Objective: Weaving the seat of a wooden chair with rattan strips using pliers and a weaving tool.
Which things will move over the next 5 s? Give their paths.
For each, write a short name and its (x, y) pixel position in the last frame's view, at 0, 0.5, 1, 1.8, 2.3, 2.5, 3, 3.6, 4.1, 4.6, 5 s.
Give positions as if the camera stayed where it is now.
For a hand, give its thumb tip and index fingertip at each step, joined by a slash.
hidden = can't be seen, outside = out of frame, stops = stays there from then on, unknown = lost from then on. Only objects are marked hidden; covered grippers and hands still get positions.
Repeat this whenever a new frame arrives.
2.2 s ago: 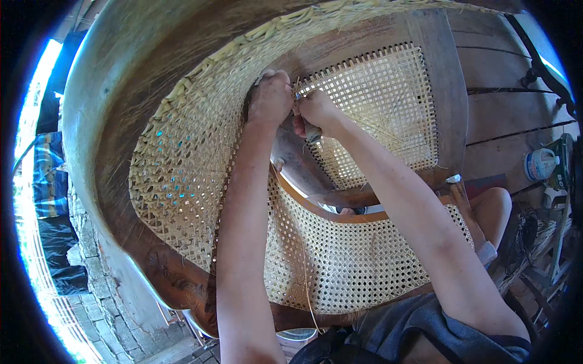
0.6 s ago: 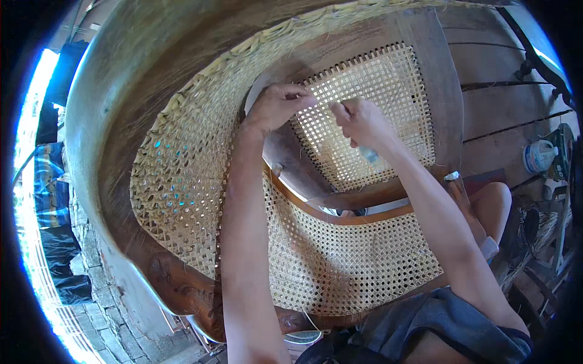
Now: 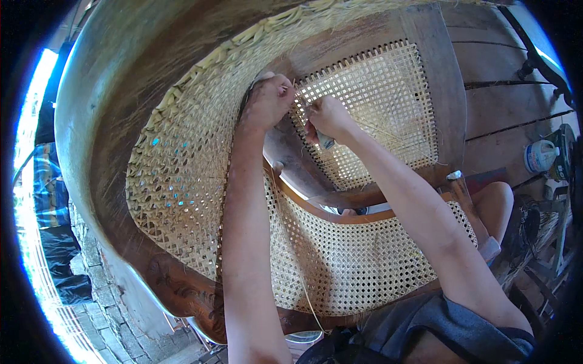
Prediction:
small metal pliers: (324, 138) (318, 137) (318, 131) (334, 147) (339, 150) (357, 129) (321, 126) (328, 110) (346, 119) hidden hidden
long rattan strip: (291, 248) (297, 253) (292, 254) (293, 251) (300, 250) (314, 311) (303, 241) (300, 316) (288, 282) (335, 116) (352, 122)
left hand: (293, 90)/(287, 87) (294, 90)/(291, 88) (290, 83)/(286, 82) (293, 96)/(295, 89) (296, 98)/(296, 91) (289, 90)/(289, 83) (275, 95)/(275, 94) (270, 94)/(269, 94) (268, 93)/(267, 96) (266, 98)/(264, 99) (257, 100)/(253, 101)
right hand: (307, 111)/(309, 129) (305, 108)/(306, 123) (305, 107)/(303, 121) (312, 112)/(318, 123) (318, 112)/(327, 116) (343, 118)/(351, 120) (313, 131)/(317, 125) (322, 113)/(323, 109) (339, 117)/(342, 114) (393, 143)/(393, 136) (431, 157)/(431, 153)

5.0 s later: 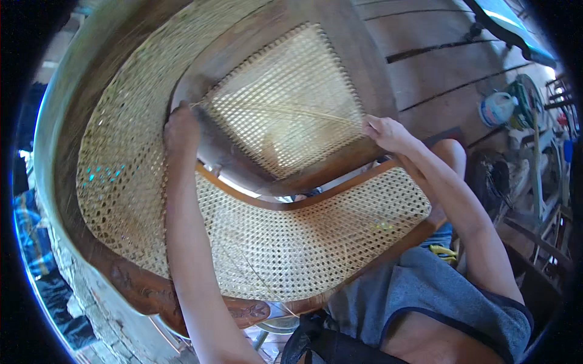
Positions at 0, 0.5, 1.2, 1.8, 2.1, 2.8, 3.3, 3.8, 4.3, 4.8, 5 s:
small metal pliers: hidden hidden hidden (263, 136) (327, 168) (462, 246) hidden hidden hidden hidden hidden
yellow-handled scissors: (443, 252) (443, 252) (402, 206) (228, 120) (289, 144) (439, 258) (447, 258) hidden hidden hidden hidden
long rattan strip: (278, 110) (279, 107) (271, 106) (267, 258) (232, 176) (264, 132) (264, 132) (261, 122) (258, 115) (251, 119) (253, 119)
left hand: (189, 109)/(187, 110) (189, 105)/(190, 105) (197, 104)/(199, 105) (198, 105)/(201, 104) (204, 109)/(206, 104) (482, 234)/(482, 225) (221, 110)/(220, 108) (210, 92)/(204, 97) (220, 103)/(219, 101) (230, 99)/(223, 98) (230, 99)/(224, 97)
right hand: (368, 127)/(369, 124) (459, 224)/(460, 219) (403, 214)/(382, 196) (218, 127)/(222, 127) (275, 156)/(292, 152) (442, 251)/(440, 241) (486, 197)/(491, 204) (212, 84)/(214, 82) (213, 91)/(212, 85) (218, 94)/(216, 92) (220, 91)/(219, 88)

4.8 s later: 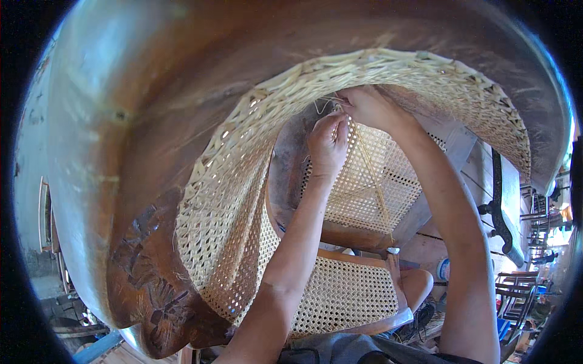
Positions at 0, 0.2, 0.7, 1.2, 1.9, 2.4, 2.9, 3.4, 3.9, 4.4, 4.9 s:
long rattan strip: (366, 164) (367, 165) (367, 166) (368, 166) (370, 175) (368, 168) (371, 170) (371, 170) (377, 178) (382, 190) (379, 192)
left hand: (345, 120)/(343, 114) (344, 120)/(344, 114) (344, 122)/(342, 116) (343, 121)/(342, 114) (338, 125)/(337, 122) (326, 107)/(324, 106) (331, 103)/(327, 107) (329, 102)/(323, 107) (331, 108)/(330, 103) (332, 119)/(333, 114) (333, 124)/(334, 119)

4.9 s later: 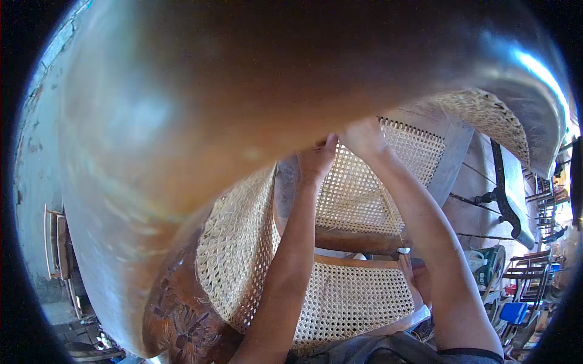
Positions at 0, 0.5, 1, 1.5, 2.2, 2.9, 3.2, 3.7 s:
long rattan strip: (383, 196) (383, 197) hidden hidden (391, 208) (344, 131) (375, 194) (374, 190)
left hand: (331, 133)/(331, 129) (333, 132)/(332, 128) (332, 129)/(331, 125) (334, 132)/(332, 128) (335, 129)/(332, 126) (328, 114)/(328, 107) (324, 113)/(322, 109) (326, 109)/(321, 109)
right hand: (337, 121)/(340, 114) (339, 114)/(341, 111) (336, 112)/(339, 110) (339, 110)/(342, 106) (337, 103)/(338, 97) (358, 143)/(363, 147) (356, 142)/(359, 144) (357, 139)/(358, 142)

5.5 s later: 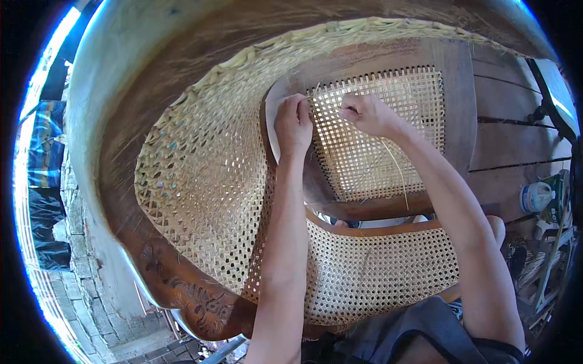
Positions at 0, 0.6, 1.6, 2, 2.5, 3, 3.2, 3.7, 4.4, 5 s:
long rattan strip: (386, 149) (387, 150) (370, 133) (368, 134) (374, 140) (373, 139) (342, 120) (325, 107) (327, 110) (329, 110)
left hand: (304, 100)/(301, 96) (304, 96)/(303, 95) (306, 105)/(305, 101) (299, 91)/(298, 89) (304, 94)/(301, 97) (299, 86)/(299, 92) (298, 94)/(298, 92) stops
right hand: (343, 112)/(351, 112) (342, 112)/(348, 113) (311, 89)/(316, 78) (315, 93)/(324, 87) (344, 103)/(353, 103) (385, 140)/(389, 144) (363, 145)/(356, 140) (345, 122)/(347, 117) (352, 126)/(354, 122) (358, 122)/(358, 124)

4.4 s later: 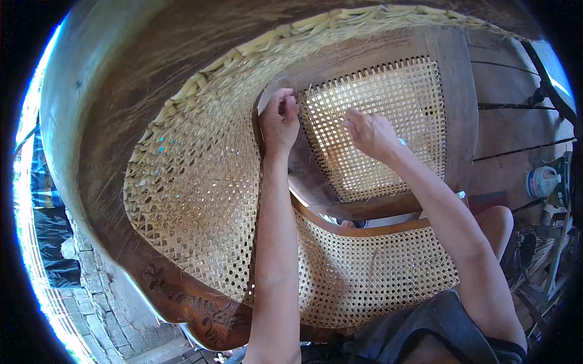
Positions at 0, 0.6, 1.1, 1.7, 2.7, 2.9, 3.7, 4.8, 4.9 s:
small metal pliers: (401, 142) hidden hidden hidden (330, 154) (362, 151) (338, 145) (383, 171) (365, 156)
long rattan strip: (323, 111) (326, 111) (333, 112) (407, 158) (380, 177) (303, 150) (302, 148) (302, 142) (300, 138)
left hand: (296, 98)/(293, 93) (296, 97)/(295, 97) (302, 94)/(296, 97) (363, 123)/(366, 109) (447, 218)/(453, 213) (334, 116)/(333, 111) (311, 98)/(308, 94) (339, 110)/(336, 109) (327, 100)/(325, 97)
right hand: (351, 125)/(353, 121) (357, 121)/(357, 123) (366, 130)/(365, 129) (461, 218)/(464, 206) (323, 120)/(316, 127) (364, 123)/(356, 128) (326, 118)/(330, 129) (363, 122)/(367, 139) (350, 120)/(354, 134)

